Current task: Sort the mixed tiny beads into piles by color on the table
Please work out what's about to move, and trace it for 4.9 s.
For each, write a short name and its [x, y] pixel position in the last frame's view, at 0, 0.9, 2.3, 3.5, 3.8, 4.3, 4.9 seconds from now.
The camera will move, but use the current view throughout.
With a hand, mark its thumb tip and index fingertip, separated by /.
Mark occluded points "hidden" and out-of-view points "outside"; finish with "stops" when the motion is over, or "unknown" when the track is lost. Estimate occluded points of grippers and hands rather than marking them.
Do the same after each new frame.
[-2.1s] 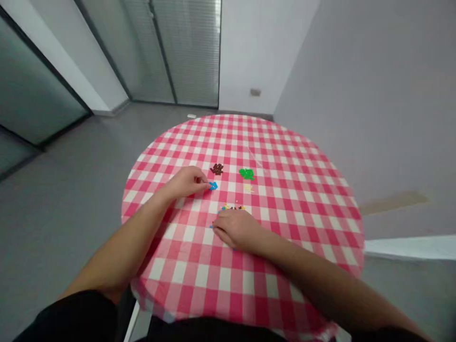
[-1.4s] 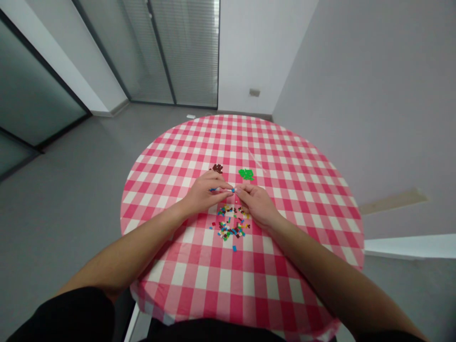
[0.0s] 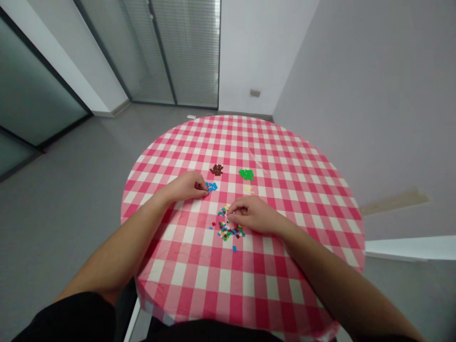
small blue bead: [234, 249] [233, 247] [224, 192] [207, 190] hidden hidden hidden
left hand: [207, 193]/[205, 195] [207, 189]/[200, 191] [221, 192]/[223, 193] [206, 192]/[204, 192] [206, 191]/[202, 191] [210, 190]/[205, 191] [212, 193]/[210, 194]
right hand: [228, 216]/[227, 218] [236, 248]/[236, 253] [235, 195]/[235, 187] [225, 212]/[220, 211] [225, 213]/[223, 215] [230, 209]/[225, 210] [229, 214]/[223, 214]

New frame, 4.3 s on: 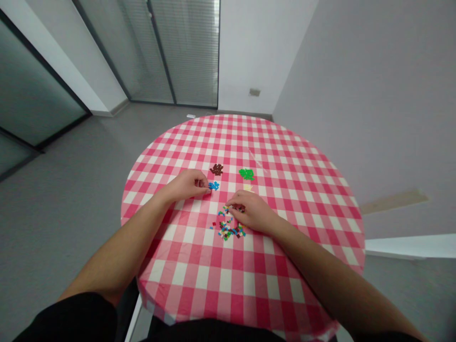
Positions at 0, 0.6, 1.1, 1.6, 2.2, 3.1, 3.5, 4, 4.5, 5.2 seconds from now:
small blue bead: hidden hidden [224, 210] [230, 196] [234, 192] [207, 176] [202, 177] [205, 181] [205, 182] hidden
left hand: [210, 190]/[206, 191] [212, 193]/[210, 194] [213, 193]/[210, 193] [216, 195]/[216, 196] [232, 195]/[232, 198] [207, 177]/[207, 177] [201, 178]/[201, 178] [203, 182]/[203, 184] stops
right hand: [231, 209]/[226, 210] [230, 213]/[224, 214] [228, 215]/[224, 216] [233, 198]/[229, 200] [235, 194]/[234, 191] [239, 192]/[237, 190] [240, 192]/[237, 190] [239, 192]/[237, 191] [237, 196]/[234, 196] [219, 216]/[219, 216]

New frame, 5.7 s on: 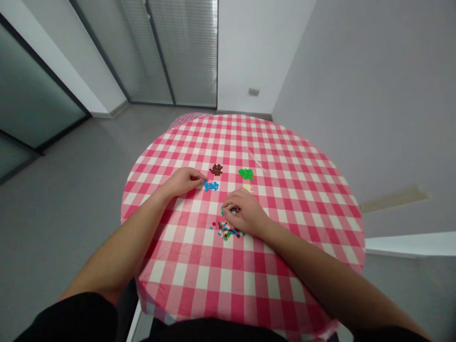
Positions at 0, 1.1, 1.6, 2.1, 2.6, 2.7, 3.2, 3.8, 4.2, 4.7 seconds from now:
small blue bead: [223, 209] [236, 188] [229, 194] [230, 194] [202, 181] [198, 182] [204, 183] [205, 183] hidden hidden
left hand: [204, 182]/[207, 181] [217, 183]/[219, 179] [228, 195]/[230, 195] [229, 194]/[230, 194] [204, 182]/[202, 182] [200, 183]/[198, 183] [204, 185]/[202, 187] [205, 185]/[203, 186] [206, 184]/[204, 185] [214, 193]/[209, 194]
right hand: [225, 208]/[225, 211] [235, 189]/[236, 191] [230, 195]/[231, 199] [232, 193]/[232, 202] [234, 192]/[231, 197] [234, 192]/[232, 197] [232, 199]/[232, 205] [233, 220]/[227, 224] [237, 238]/[231, 233] [233, 216]/[233, 217]

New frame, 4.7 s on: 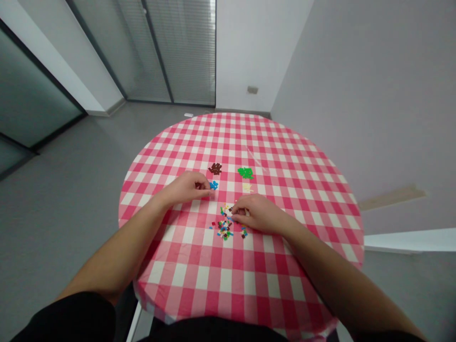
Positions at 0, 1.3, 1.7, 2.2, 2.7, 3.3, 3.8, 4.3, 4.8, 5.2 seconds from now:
left hand: [214, 192]/[208, 194] [214, 225]/[207, 216] [222, 237]/[212, 222] [215, 220]/[215, 218] [214, 221]/[214, 223] [213, 207]/[213, 208] [203, 175]/[205, 173] [214, 185]/[211, 186] [229, 198]/[223, 195] [229, 197]/[223, 197]
right hand: [233, 215]/[233, 216] [239, 228]/[237, 225] [245, 242]/[244, 240] [235, 211]/[234, 210] [234, 211]/[231, 210] [234, 209]/[232, 210] [235, 209]/[232, 208] [234, 199]/[231, 200] [231, 197]/[229, 199] [231, 196]/[230, 199]

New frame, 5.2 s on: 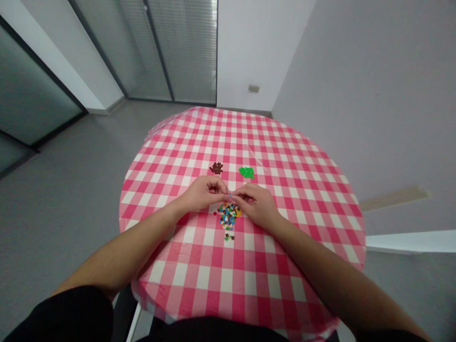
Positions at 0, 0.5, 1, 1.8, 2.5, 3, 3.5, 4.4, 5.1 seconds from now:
small blue bead: [230, 195] [204, 183] [203, 182] hidden hidden hidden hidden hidden hidden
small blue bead: hidden hidden hidden hidden hidden hidden [228, 216] [233, 195] [199, 176]
left hand: [231, 198]/[224, 197] [205, 185]/[203, 185] [200, 187]/[199, 187] [200, 185]/[199, 186] [210, 204]/[212, 205] [211, 205]/[212, 206] [211, 205]/[212, 205] [230, 197]/[230, 198] [197, 178]/[196, 179]
right hand: [232, 196]/[231, 199] [237, 194]/[234, 197] [237, 194]/[236, 198] [235, 204]/[232, 206] [232, 213]/[223, 214] [233, 214]/[225, 213] [232, 217]/[228, 219] [233, 199]/[236, 193] [239, 194]/[239, 193]

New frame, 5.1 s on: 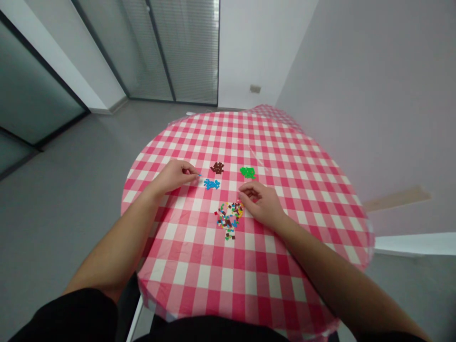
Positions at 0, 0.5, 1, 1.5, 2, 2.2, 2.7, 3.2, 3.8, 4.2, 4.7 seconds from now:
small blue bead: hidden hidden hidden hidden hidden [235, 201] [235, 197] [234, 196] [233, 196] [221, 189] [201, 183]
left hand: [198, 177]/[197, 178] [201, 182]/[199, 184] [202, 183]/[200, 186] [200, 171]/[198, 174] [201, 166]/[200, 169] [221, 185]/[220, 186] [235, 199]/[233, 201] [236, 199]/[233, 201] [234, 198]/[232, 199] [219, 190]/[220, 191] [198, 185]/[200, 186]
right hand: [241, 194]/[240, 192] [241, 195]/[239, 195] [234, 205]/[230, 206] [239, 225]/[236, 231] [236, 220]/[233, 224] [236, 201]/[234, 201] [233, 199]/[234, 198] [234, 198]/[234, 199] [233, 196]/[234, 197] [236, 193]/[235, 197] [239, 193]/[237, 198]

